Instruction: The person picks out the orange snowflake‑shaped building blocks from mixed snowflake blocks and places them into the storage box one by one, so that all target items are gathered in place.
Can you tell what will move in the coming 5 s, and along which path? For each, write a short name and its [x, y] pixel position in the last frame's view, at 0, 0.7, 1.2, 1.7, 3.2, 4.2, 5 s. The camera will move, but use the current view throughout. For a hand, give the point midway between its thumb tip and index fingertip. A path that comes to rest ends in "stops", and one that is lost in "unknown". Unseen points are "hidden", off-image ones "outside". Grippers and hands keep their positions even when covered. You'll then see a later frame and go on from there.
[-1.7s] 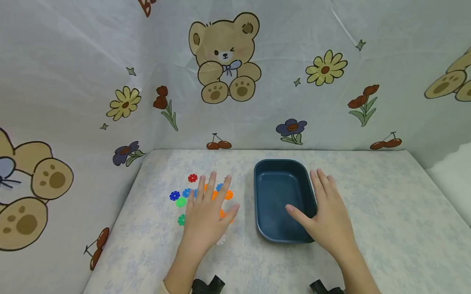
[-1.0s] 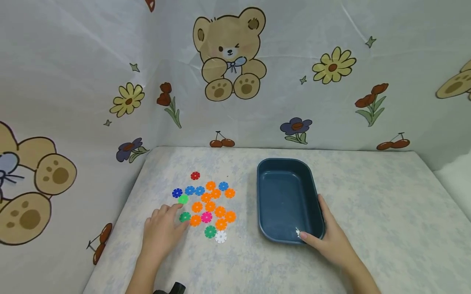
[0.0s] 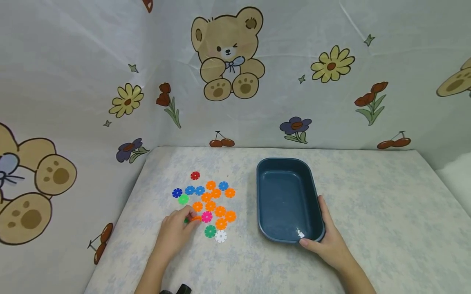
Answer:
orange snowflake block: [196, 218] [266, 191] [293, 174] [294, 176] [293, 181] stops
left hand: [201, 222] [271, 189] [298, 172] [299, 174] [312, 180] [234, 193] [234, 196]

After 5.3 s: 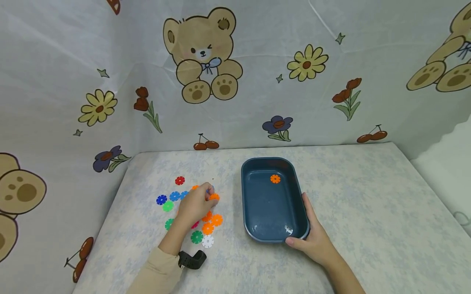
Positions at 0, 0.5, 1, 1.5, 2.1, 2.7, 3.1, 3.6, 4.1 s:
orange snowflake block: [214, 198] [217, 193] [260, 186] [279, 191] stops
left hand: [218, 200] [221, 195] [265, 186] [282, 188] [281, 190] [282, 191] [284, 187] [258, 189] [218, 218]

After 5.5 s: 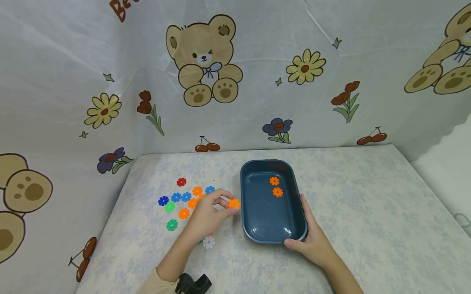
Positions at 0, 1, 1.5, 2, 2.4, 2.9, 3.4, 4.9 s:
orange snowflake block: [234, 204] [279, 204] stops
orange snowflake block: [209, 230] [209, 230] [209, 230] [209, 230] [209, 230] [209, 230] [210, 227] [277, 211]
left hand: [239, 205] [285, 205] [285, 206] [284, 203] [292, 214] [217, 225] [215, 230] [283, 213]

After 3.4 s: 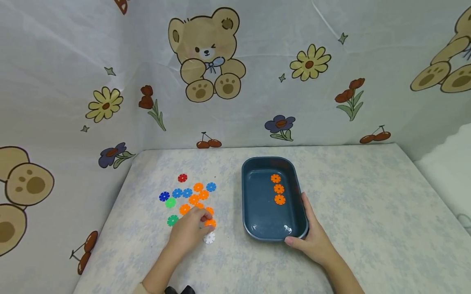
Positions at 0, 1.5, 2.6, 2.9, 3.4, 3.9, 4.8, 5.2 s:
orange snowflake block: [210, 224] [278, 209] [282, 212] stops
orange snowflake block: [210, 212] [210, 212] [210, 212] [210, 212] [210, 212] [210, 212] [209, 212] [221, 212]
left hand: [215, 227] [284, 211] [289, 215] [284, 217] [289, 210] [221, 202] [212, 217] [225, 214]

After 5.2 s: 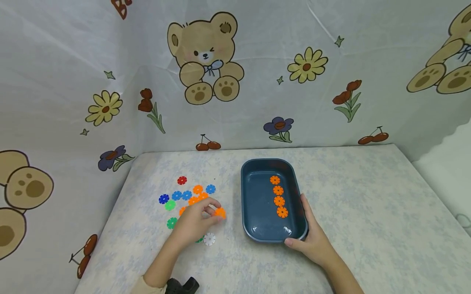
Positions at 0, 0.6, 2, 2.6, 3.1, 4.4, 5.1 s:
orange snowflake block: [220, 214] [267, 217] [282, 227] stops
orange snowflake block: [198, 189] [198, 189] [198, 189] [198, 189] [198, 189] [201, 188] [251, 178]
left hand: [225, 215] [273, 219] [287, 227] [240, 205] [202, 192] [202, 190] [252, 177]

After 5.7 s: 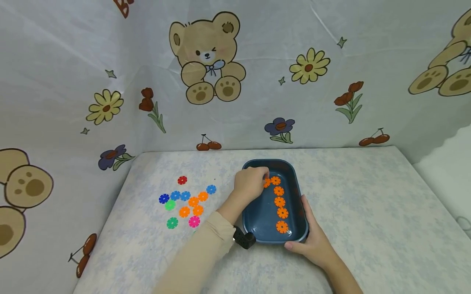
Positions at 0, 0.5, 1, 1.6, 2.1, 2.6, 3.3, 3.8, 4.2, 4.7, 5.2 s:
orange snowflake block: [194, 202] [194, 202] [194, 202] [194, 202] [194, 202] [195, 202] [216, 193] [257, 192] [261, 193] stops
left hand: [269, 181] [265, 178] [263, 177] [249, 167] [197, 202] [198, 204] [218, 193] [262, 194] [268, 195] [264, 199] [267, 191]

